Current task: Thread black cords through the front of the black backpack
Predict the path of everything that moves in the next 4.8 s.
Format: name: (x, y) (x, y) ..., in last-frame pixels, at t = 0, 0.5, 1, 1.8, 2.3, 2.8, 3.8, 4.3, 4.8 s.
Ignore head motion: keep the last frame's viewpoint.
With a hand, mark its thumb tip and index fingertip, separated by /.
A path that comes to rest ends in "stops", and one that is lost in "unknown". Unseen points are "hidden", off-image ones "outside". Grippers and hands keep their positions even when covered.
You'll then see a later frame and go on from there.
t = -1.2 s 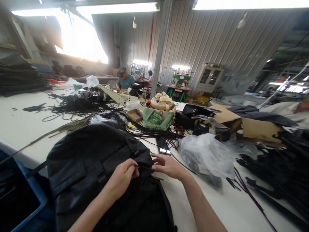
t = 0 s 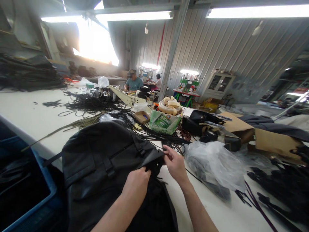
black cord: (163, 153) (161, 153) (159, 159) (160, 159) (163, 163) (161, 173) (197, 159) (199, 155) (184, 155)
left hand: (141, 178)/(150, 177) (146, 175)/(152, 176) (148, 169)/(149, 173) (149, 167)/(151, 174) (152, 164)/(154, 170) (153, 164)/(154, 170) (143, 186)/(148, 170) (139, 199)/(143, 184) (157, 182)/(156, 171)
right hand: (163, 155)/(161, 146) (160, 153)/(160, 149) (157, 158)/(155, 155) (157, 158)/(155, 156) (162, 156)/(156, 161) (157, 165)/(154, 169) (245, 157)/(254, 153) (248, 142)/(250, 140) (203, 131)/(204, 128)

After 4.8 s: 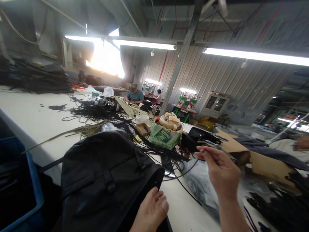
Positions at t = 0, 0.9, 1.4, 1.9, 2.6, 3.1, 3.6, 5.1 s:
black cord: (186, 172) (165, 175) (164, 175) (165, 176) (159, 175) (159, 178) (160, 181) (154, 224)
left hand: (158, 200)/(156, 188) (152, 178)/(154, 177) (152, 179)/(155, 177) (152, 180)/(155, 178) (159, 185)/(158, 180) (157, 184)/(160, 183) (159, 184)/(162, 184) (138, 224)/(144, 202)
right hand: (203, 150)/(204, 147) (169, 168)/(162, 170) (168, 170)/(163, 173) (167, 171)/(164, 173) (164, 179)/(157, 180) (162, 179)/(156, 176) (163, 183)/(156, 177) (152, 229)/(149, 223)

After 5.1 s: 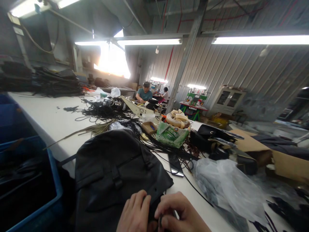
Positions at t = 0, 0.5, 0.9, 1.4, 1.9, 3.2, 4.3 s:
black backpack: (121, 182) (120, 183) (121, 180) (121, 180) (121, 181) (122, 184) (117, 175)
black cord: (161, 221) (163, 199) (158, 194) (158, 191) (153, 187) (147, 168) (116, 199)
left hand: (146, 220)/(151, 199) (146, 199)/(154, 197) (148, 183)/(150, 192) (148, 191)/(153, 194) (147, 181)/(150, 180) (139, 151)/(136, 155) (112, 198)/(115, 204)
right hand: (159, 226)/(156, 220) (162, 200)/(160, 199) (161, 197)/(159, 201) (160, 195)/(163, 203) (158, 189)/(158, 198) (167, 178)/(163, 174) (135, 202)/(129, 192)

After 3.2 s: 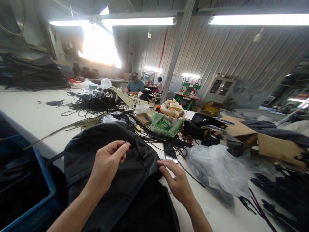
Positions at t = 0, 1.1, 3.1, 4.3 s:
black backpack: (115, 177) (121, 138) stops
black cord: (140, 160) (110, 192) (146, 168) (139, 168)
left hand: (131, 143)/(129, 147) (105, 193)/(108, 197) (148, 170)/(149, 166) (141, 167)/(143, 165)
right hand: (162, 167)/(158, 163) (130, 193)/(123, 184) (150, 169)/(145, 181) (141, 177)/(137, 185)

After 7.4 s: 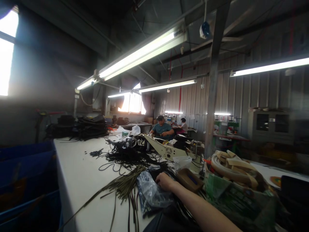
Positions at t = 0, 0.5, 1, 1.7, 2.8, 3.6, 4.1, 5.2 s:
right hand: (155, 184)/(156, 183) (169, 172)/(167, 172) outside outside outside outside outside unknown

